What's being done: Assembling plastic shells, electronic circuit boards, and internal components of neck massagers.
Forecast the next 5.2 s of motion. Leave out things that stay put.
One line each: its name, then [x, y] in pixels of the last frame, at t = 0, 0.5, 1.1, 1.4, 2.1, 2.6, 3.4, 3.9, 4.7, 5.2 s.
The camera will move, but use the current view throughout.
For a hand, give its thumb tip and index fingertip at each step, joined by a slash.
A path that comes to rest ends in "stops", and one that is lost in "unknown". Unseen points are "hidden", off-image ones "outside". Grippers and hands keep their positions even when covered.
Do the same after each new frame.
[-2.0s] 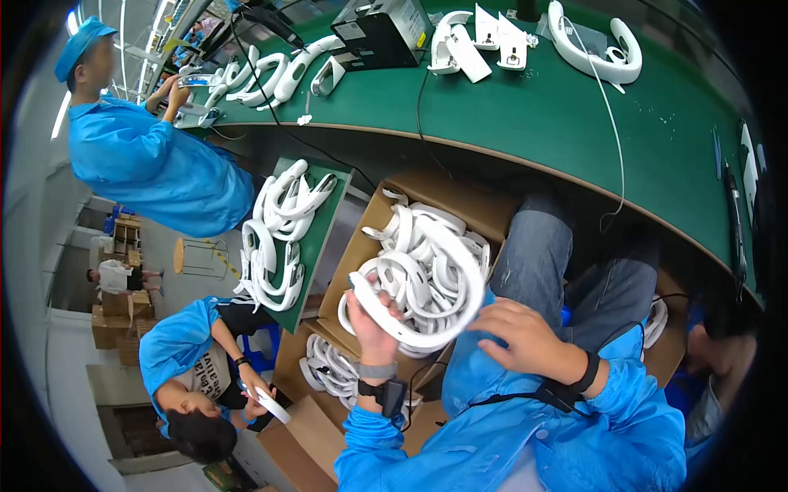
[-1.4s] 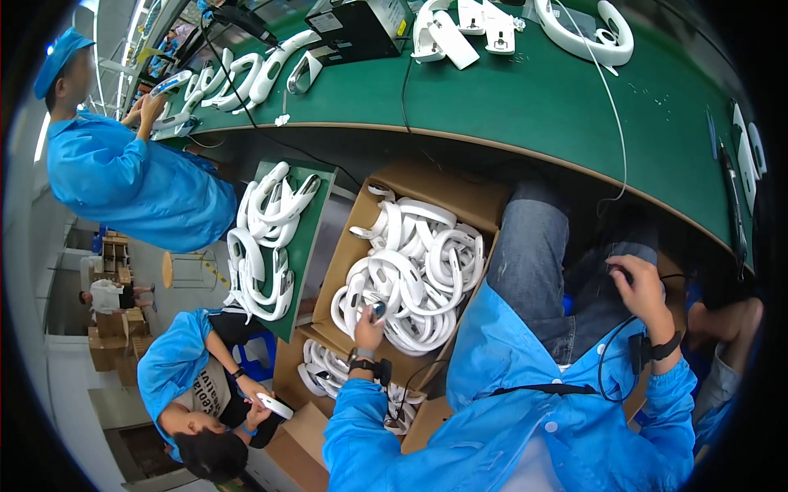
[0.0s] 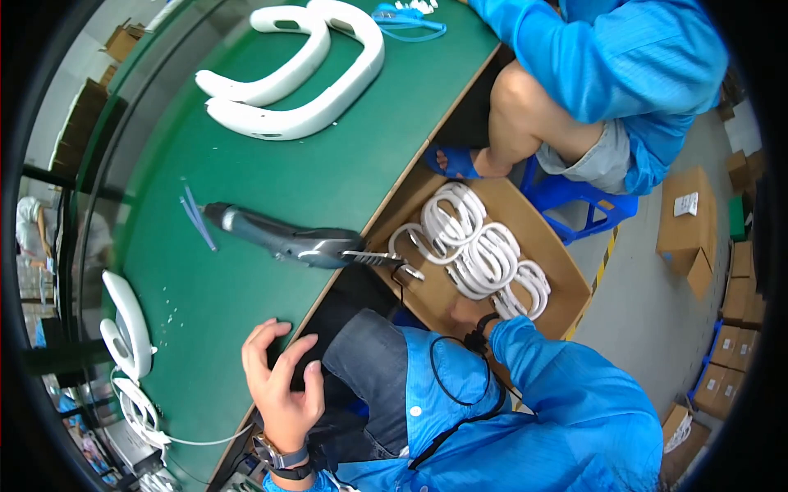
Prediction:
white neck massager with circuit board and blue battery: hidden hidden hidden [464, 231] [448, 390] [334, 469] [322, 454] [325, 443] [318, 448] [315, 448]
curved white plastic shell cover: hidden hidden hidden [460, 229] [450, 404] [347, 478] [310, 459] [313, 450] [312, 454] [306, 454]
left hand: [311, 366]/[307, 344] [310, 398]/[313, 394] [324, 385]/[335, 361] [323, 373]/[336, 341] [436, 429]/[400, 404] outside/[312, 477] [318, 472]/[313, 474] [317, 464]/[314, 467] [315, 468]/[310, 471] [310, 465]/[302, 465]
right hand: [449, 309]/[452, 313] [439, 270]/[439, 265] [439, 246]/[442, 226] [461, 228]/[468, 206] [472, 423]/[462, 355] [412, 477]/[421, 471] [345, 481]/[337, 455] [346, 477]/[339, 450] [346, 478]/[339, 452] [335, 480]/[333, 455]

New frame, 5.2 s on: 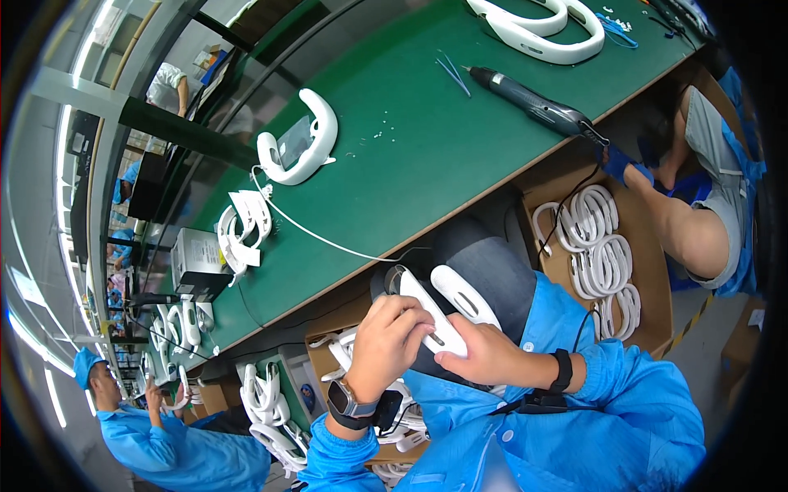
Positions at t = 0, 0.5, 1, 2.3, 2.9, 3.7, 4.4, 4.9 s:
white neck massager with circuit board and blue battery: [446, 311] [456, 313] [473, 290] [500, 268] [506, 268] [488, 322] [439, 345] [457, 341]
curved white plastic shell cover: [431, 315] [458, 314] [479, 300] [509, 273] [507, 281] [483, 354] [426, 373] [452, 358]
left hand: [428, 329]/[426, 320] [422, 322]/[416, 326] [356, 318]/[352, 319] [272, 193]/[265, 193] [216, 227]/[214, 220] [372, 324]/[381, 324] [383, 332]/[377, 321] [407, 312]/[409, 308]
right hand: [438, 360]/[449, 333] [470, 334]/[460, 331] [487, 338]/[473, 315] [508, 314]/[490, 298] [487, 315]/[472, 291] [470, 374]/[458, 343] [465, 393]/[467, 371] [488, 385]/[484, 369]

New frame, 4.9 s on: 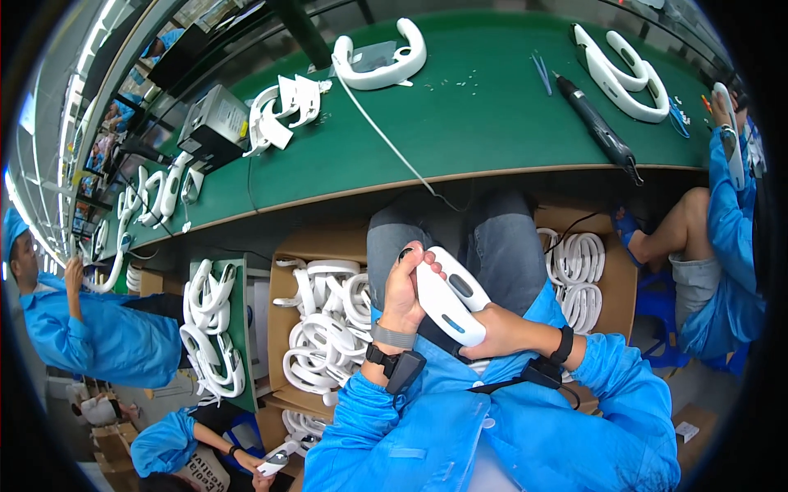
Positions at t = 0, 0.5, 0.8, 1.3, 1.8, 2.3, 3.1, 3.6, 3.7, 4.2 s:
white neck massager with circuit board and blue battery: [452, 298] [467, 273] [443, 284] [450, 279] [461, 285] [474, 280] [457, 283] [451, 278] [445, 272] [442, 282]
curved white plastic shell cover: [448, 307] [452, 295] [439, 296] [448, 290] [463, 288] [479, 284] [552, 116] [530, 68] [521, 71] [521, 71]
left hand: [417, 249]/[418, 247] [411, 243]/[413, 241] [399, 241]/[403, 239] [393, 244]/[406, 235] [420, 232]/[428, 228] [429, 234]/[438, 228] [477, 344]/[486, 314] [462, 333]/[467, 319] [461, 330]/[463, 314] [456, 328]/[460, 316]
right hand: [464, 353]/[463, 338] [467, 331]/[470, 316] [452, 343]/[453, 322] [461, 337]/[462, 316] [462, 342]/[468, 310] [478, 315]/[496, 275] [545, 153]/[567, 105] [531, 95]/[525, 72] [526, 127]/[518, 101] [478, 228]/[464, 221]

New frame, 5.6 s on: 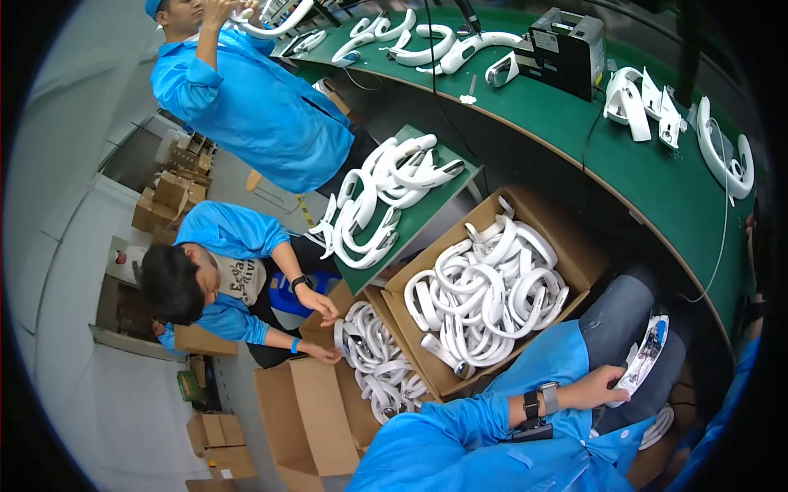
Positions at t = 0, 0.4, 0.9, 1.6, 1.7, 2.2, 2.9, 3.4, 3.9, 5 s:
left hand: [627, 397]/[630, 390] [611, 400]/[621, 391] stops

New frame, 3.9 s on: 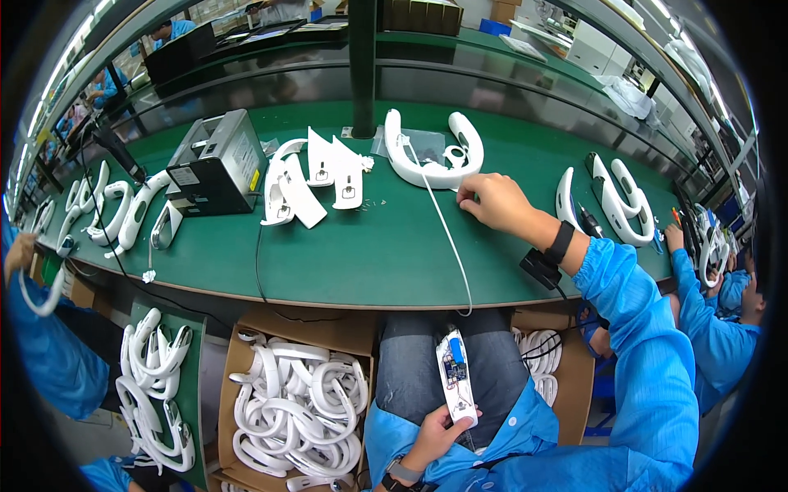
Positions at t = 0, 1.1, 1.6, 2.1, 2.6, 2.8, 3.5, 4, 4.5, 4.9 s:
white neck massager with circuit board and blue battery: [457, 375] [455, 376] [450, 375] [452, 378] [454, 372] [477, 368] [499, 399] [517, 436] stops
left hand: [470, 419]/[473, 405] [468, 419]/[471, 405] [465, 418]/[469, 404] [466, 421]/[469, 406] [466, 406]/[467, 391] [483, 413]/[483, 398] [476, 402]/[487, 380] [507, 411]/[492, 392] [507, 408]/[506, 400] [507, 409]/[509, 403]
right hand: [466, 201]/[466, 199] [463, 214]/[464, 212] [391, 197]/[394, 197] [385, 207]/[388, 200] [545, 308]/[557, 317] [508, 396]/[507, 386] [503, 447]/[489, 434] [525, 405]/[533, 382] [514, 415]/[522, 394] [517, 415]/[527, 395]

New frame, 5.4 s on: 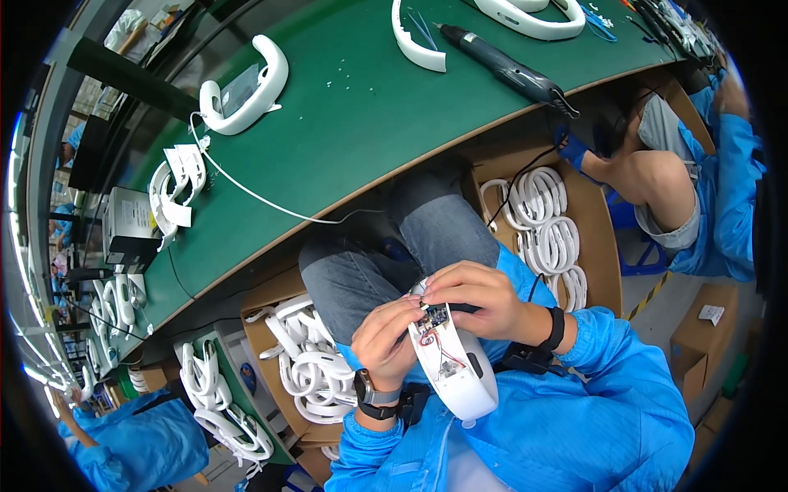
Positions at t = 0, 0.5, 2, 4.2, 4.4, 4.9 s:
white neck massager with circuit board and blue battery: [454, 357] [450, 354] [399, 295] [400, 321] stops
curved white plastic shell cover: [408, 43] [408, 43] [408, 43] [402, 307] stops
left hand: [426, 315]/[418, 310] [424, 315]/[414, 309] [380, 314]/[363, 286] [382, 323]/[412, 320] [387, 322]/[414, 320] [402, 327]/[415, 324]
right hand: [438, 324]/[431, 297] [438, 321]/[428, 297] [428, 353]/[417, 337] [432, 307]/[388, 298] [434, 309]/[390, 300] [436, 308]/[389, 306]

